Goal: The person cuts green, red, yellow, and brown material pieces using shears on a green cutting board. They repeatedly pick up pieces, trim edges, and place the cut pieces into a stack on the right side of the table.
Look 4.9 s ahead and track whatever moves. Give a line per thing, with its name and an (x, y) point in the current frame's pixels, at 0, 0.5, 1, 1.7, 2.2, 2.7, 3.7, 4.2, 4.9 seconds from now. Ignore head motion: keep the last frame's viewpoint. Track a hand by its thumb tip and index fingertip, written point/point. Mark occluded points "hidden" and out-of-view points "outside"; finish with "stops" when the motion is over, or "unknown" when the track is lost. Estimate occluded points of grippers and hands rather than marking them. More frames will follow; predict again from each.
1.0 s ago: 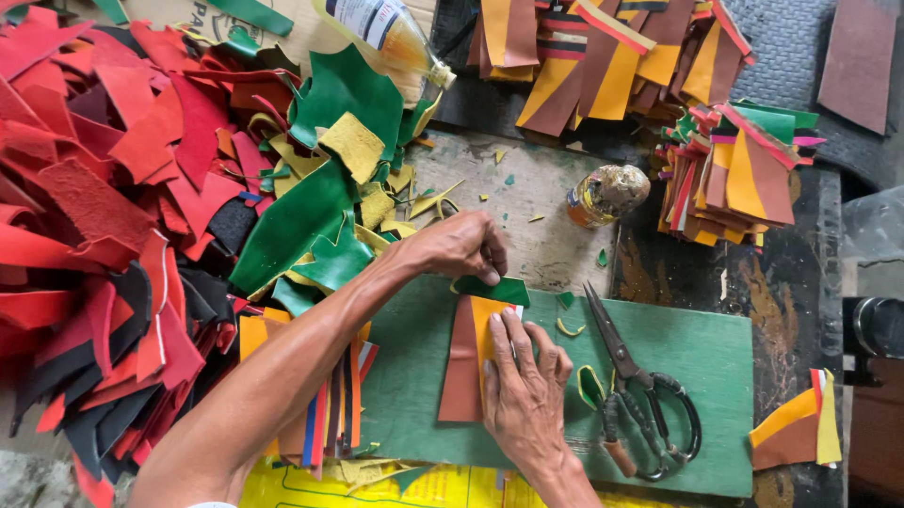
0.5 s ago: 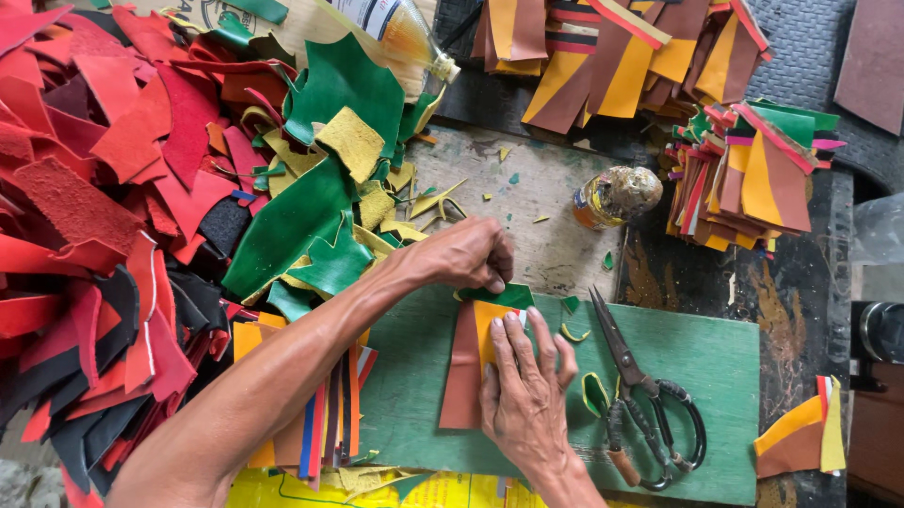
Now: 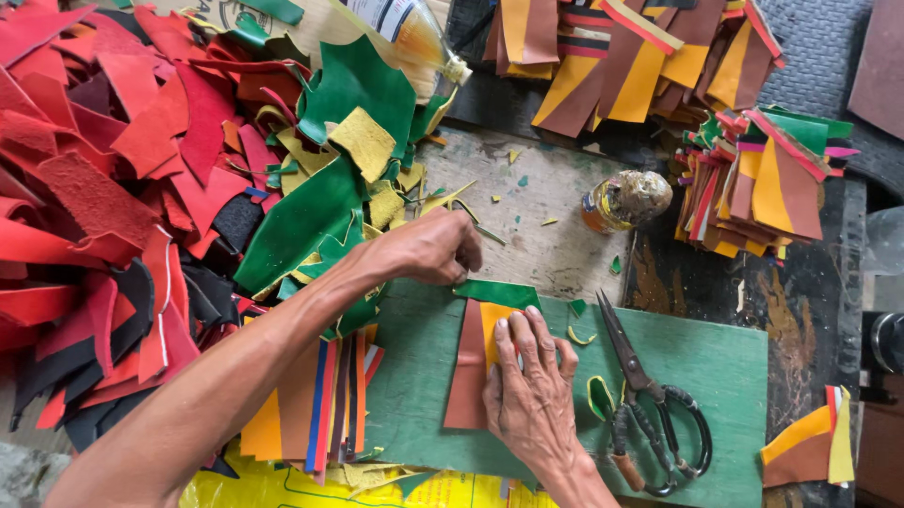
green leather strip with yellow backing: (499, 294) (506, 299) (506, 302) (471, 282) (517, 432) (552, 457) (515, 349) (514, 346) outside
brown and yellow panel with red and white stripes: (476, 364) (476, 364) (476, 364) (476, 364) (476, 364) (476, 364) (476, 364) (479, 379) (696, 477)
large black shears: (641, 391) (641, 391) (641, 391) (645, 407) (544, 441) (555, 450) (641, 432) (668, 480) (668, 480)
left hand: (455, 272)/(473, 268) (469, 286)/(481, 275) (462, 283)/(479, 277) (484, 314)/(484, 296) (552, 386)/(525, 392) (580, 418)/(569, 408) (477, 348)/(473, 340) (480, 344)/(482, 331) (626, 472)/(693, 376)
right hand: (499, 372)/(504, 323) (498, 373)/(503, 327) (589, 435)/(594, 408) (626, 436)/(638, 415) (508, 467)/(526, 445) (521, 446)/(526, 438) (623, 448)/(646, 431) (528, 343)/(530, 320) outside/(807, 472)

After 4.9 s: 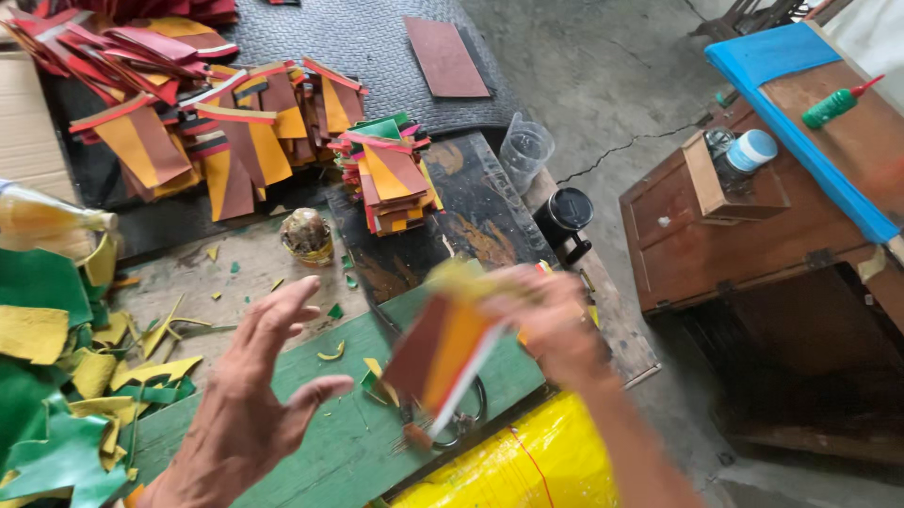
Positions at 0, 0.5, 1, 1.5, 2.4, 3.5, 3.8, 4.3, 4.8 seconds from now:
green leather strip with yellow backing: (477, 284) (568, 288) stops
brown and yellow panel with red and white stripes: (441, 353) (530, 316) (553, 306) (530, 300) stops
large black shears: (424, 388) (424, 388) (424, 388) (427, 314) (438, 297) stops
yellow and brown panel with blue and red stripes: outside outside outside outside outside outside outside outside (296, 430)
small green and yellow offcuts: (377, 382) (377, 382) (377, 382) (390, 367) (123, 277) stops
left hand: (341, 387)/(306, 291) (330, 380)/(311, 306) (283, 394)/(290, 361) (395, 390)/(383, 329) outside outside outside outside (244, 418)/(247, 388)
right hand: (496, 317)/(479, 294) (569, 298)/(569, 290) (535, 341)/(536, 325) (451, 335)/(459, 298) (364, 376)/(347, 348) (243, 494)/(223, 477) (214, 494)/(204, 473) outside (322, 432)/(314, 414)

